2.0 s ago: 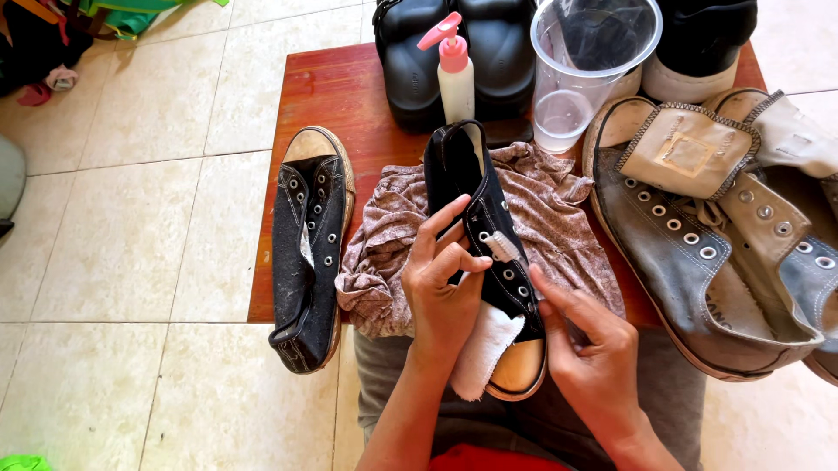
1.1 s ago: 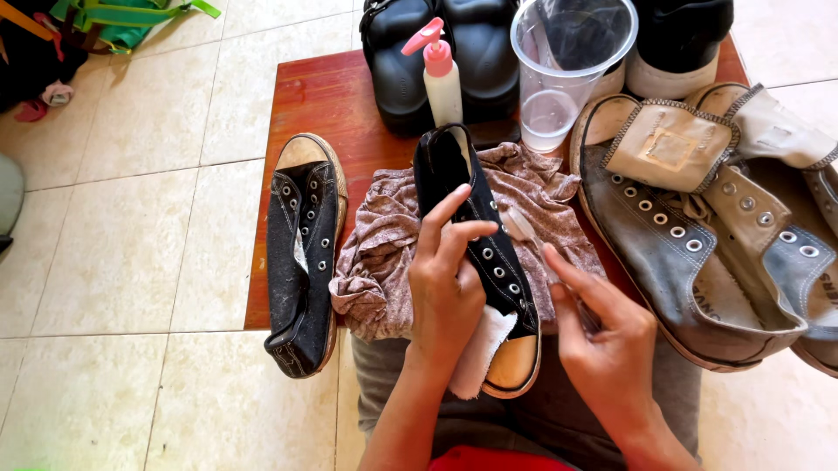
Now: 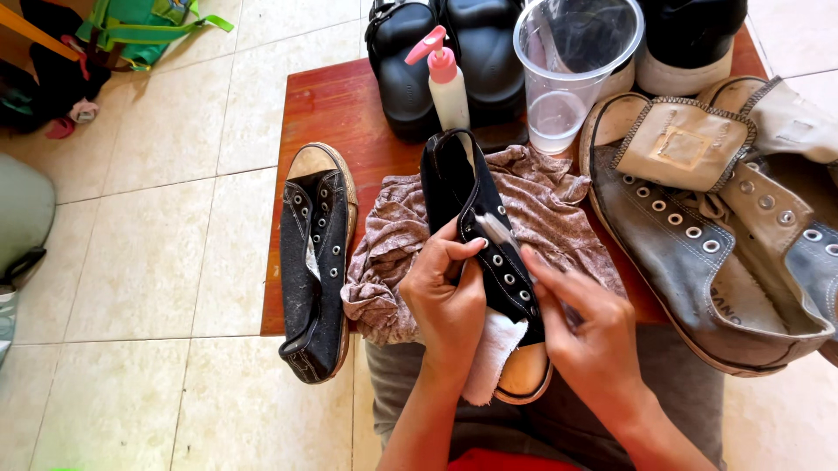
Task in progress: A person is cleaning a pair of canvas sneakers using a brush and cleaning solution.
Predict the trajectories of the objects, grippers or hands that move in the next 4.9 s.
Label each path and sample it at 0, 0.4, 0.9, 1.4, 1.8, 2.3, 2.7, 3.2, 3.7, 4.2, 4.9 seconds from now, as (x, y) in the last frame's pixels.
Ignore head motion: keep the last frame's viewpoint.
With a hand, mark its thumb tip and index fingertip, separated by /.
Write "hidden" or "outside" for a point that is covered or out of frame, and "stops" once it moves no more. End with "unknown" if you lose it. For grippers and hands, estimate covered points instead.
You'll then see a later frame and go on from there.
clear toothbrush with white bristles: (528, 266) (520, 250) (525, 249) (551, 267) (552, 305) (539, 290) (532, 276) (533, 251) (566, 288) (563, 319) (592, 308)
left hand: (471, 257)/(482, 250) (474, 258)/(484, 257) (479, 254)/(483, 260) (475, 256)/(482, 259) (470, 260)/(480, 260) (470, 258)/(477, 263) (471, 258)/(476, 263) (475, 257)/(480, 260) (475, 255)/(480, 258) (476, 257)/(479, 260) (490, 285)/(512, 219)
right hand: (539, 286)/(524, 250) (530, 272)/(514, 236) (538, 271)/(523, 236) (561, 290)/(548, 254) (559, 328)/(550, 292) (548, 315)/(536, 281) (543, 297)/(530, 261) (546, 273)/(532, 236) (575, 311)/(564, 276) (571, 342)/(561, 306) (598, 338)/(594, 302)

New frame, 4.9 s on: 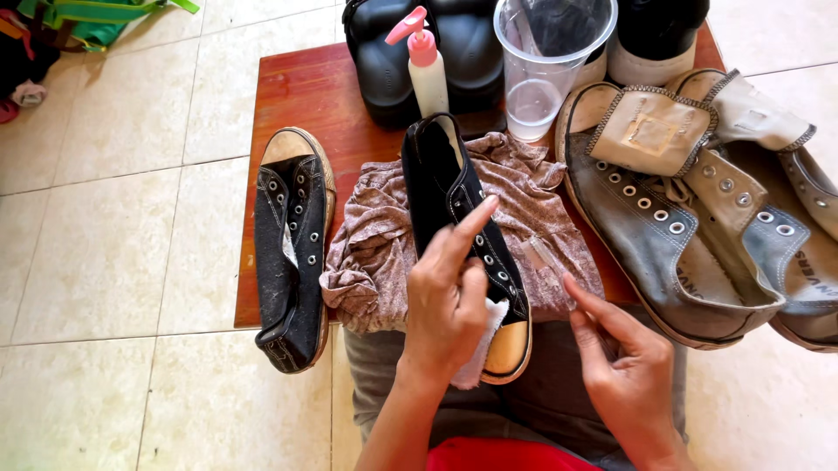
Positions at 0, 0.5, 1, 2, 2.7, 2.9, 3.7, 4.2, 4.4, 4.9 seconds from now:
black canvas sneaker with white tongue folded out: (467, 247) (465, 236) (461, 237) (464, 234) (459, 233) stops
clear toothbrush with white bristles: (568, 289) (540, 286) (536, 283) (549, 278) (549, 270) (537, 283) (582, 315) (579, 321) (539, 283) (563, 287)
left hand: (471, 266)/(493, 200) (479, 248)/(480, 201) (478, 258)/(468, 206) (493, 249)/(497, 263) (493, 251)/(485, 272) (487, 250)/(490, 271) stops
right hand: (574, 317)/(570, 282) (545, 312)/(540, 278) (547, 308)/(531, 272) (559, 304)/(549, 267) (560, 292)/(547, 258) (548, 306)/(531, 271) (591, 333)/(581, 297) (593, 345)/(577, 308) (547, 307)/(536, 270) (572, 312)/(558, 272)

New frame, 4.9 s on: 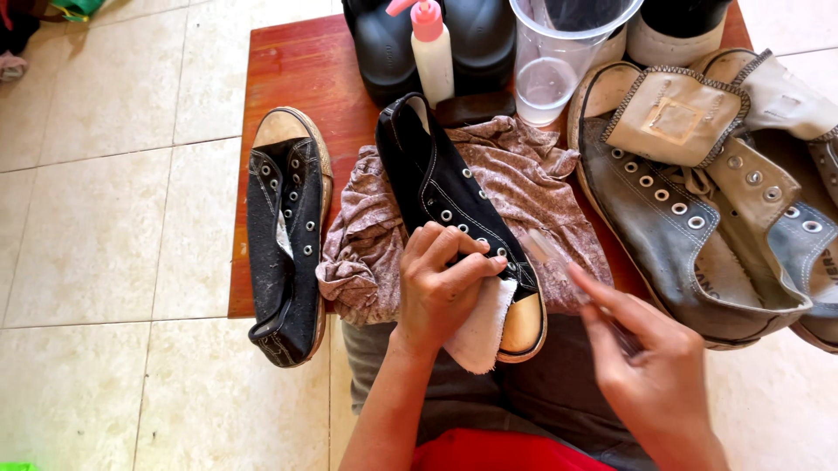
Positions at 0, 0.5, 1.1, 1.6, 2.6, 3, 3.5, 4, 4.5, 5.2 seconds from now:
clear toothbrush with white bristles: (577, 284) (594, 310) (592, 291) (593, 310) (585, 327) (564, 309) (568, 312) (568, 296) (567, 292) (560, 295)
right hand: (586, 311)/(573, 268) (603, 334)/(594, 293) (602, 321)/(594, 281) (602, 336)/(592, 296) (598, 355)/(582, 315) (576, 334)/(558, 294) (578, 340)/(562, 302) (577, 322)/(564, 287) (573, 320)/(564, 281) (571, 321)/(557, 283)

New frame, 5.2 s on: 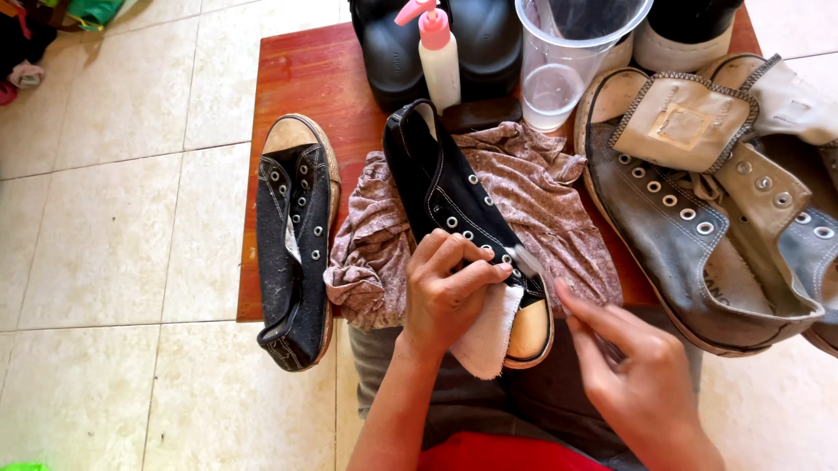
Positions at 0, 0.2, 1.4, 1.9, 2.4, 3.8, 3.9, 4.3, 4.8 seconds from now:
clear toothbrush with white bristles: (563, 298) (605, 333) (598, 322) (593, 332) (582, 324) (584, 279) (562, 252) (578, 305) (570, 297)
right hand: (574, 324)/(560, 286) (622, 368)/(604, 324) (611, 346)/(596, 304) (607, 360)/(591, 320) (597, 350)/(578, 310) (593, 305)/(584, 268) (568, 278)/(556, 239) (594, 333)/(575, 294) (583, 324)/(567, 287)

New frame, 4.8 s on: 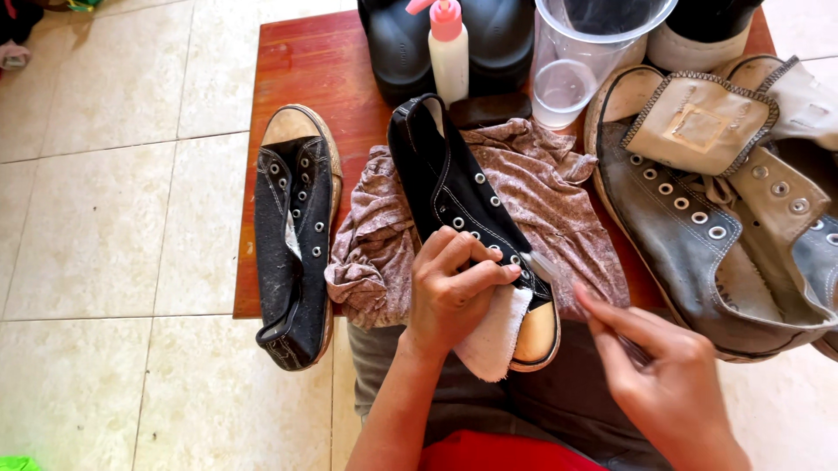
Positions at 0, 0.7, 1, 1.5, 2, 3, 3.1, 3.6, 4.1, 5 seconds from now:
black canvas sneaker with white tongue folded out: (474, 230) (480, 229) (489, 231) (495, 231) (494, 232) (480, 220) (480, 221) (485, 209) (480, 207) (470, 202)
clear toothbrush with white bristles: (580, 300) (592, 285) (563, 262) (562, 254) (597, 322) (617, 360) (615, 348) (625, 364) (595, 305) (615, 351)
left hand: (505, 253)/(514, 275) (499, 245)/(524, 252) (483, 245)/(518, 233) (500, 243)/(521, 244) (498, 240)/(521, 245) (492, 236)/(516, 227) (491, 235)/(517, 222) (554, 293)/(576, 275) (555, 289)/(566, 287) (548, 284)/(561, 282)
right hand: (593, 328)/(577, 289) (601, 312)/(588, 268) (575, 286)/(564, 246) (572, 281)/(562, 240) (610, 349)/(600, 306) (630, 397)/(622, 346) (625, 384)/(619, 335) (640, 406)/(633, 348) (599, 345)/(599, 289) (633, 392)/(618, 333)

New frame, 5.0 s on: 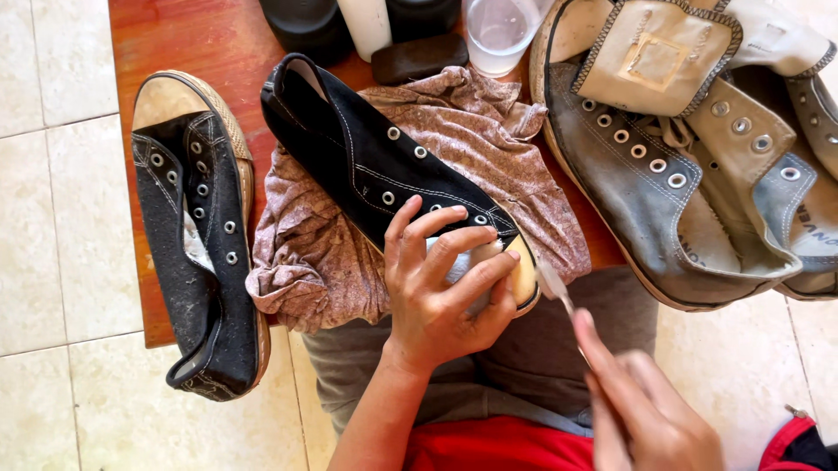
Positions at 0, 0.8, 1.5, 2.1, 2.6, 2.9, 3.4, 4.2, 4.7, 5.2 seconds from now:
black canvas sneaker with white tongue folded out: (401, 182) (405, 186) (406, 185) (403, 188) (401, 195) (402, 195) (413, 201) (440, 216) (451, 216) (453, 216)
clear toothbrush with white bristles: (577, 328) (565, 290) (574, 286) (585, 285) (562, 265) (560, 270) (572, 297) (539, 255) (553, 276) (557, 282)
left hand: (501, 268)/(514, 264) (504, 273)/(517, 268) (501, 271)/(517, 265) (500, 271)/(514, 268) (504, 276)/(513, 272) (546, 304)/(509, 278) (535, 330)/(513, 286) (520, 357)/(520, 319) (551, 349)/(527, 280) (516, 285)/(523, 238)
right hand: (599, 367)/(580, 311) (585, 339)/(567, 275) (596, 338)/(575, 273) (606, 334)/(583, 270) (580, 308)/(555, 245) (573, 309)/(553, 255) (591, 339)/(565, 280) (551, 297)/(530, 241) (563, 315)/(547, 255) (571, 322)/(555, 264)

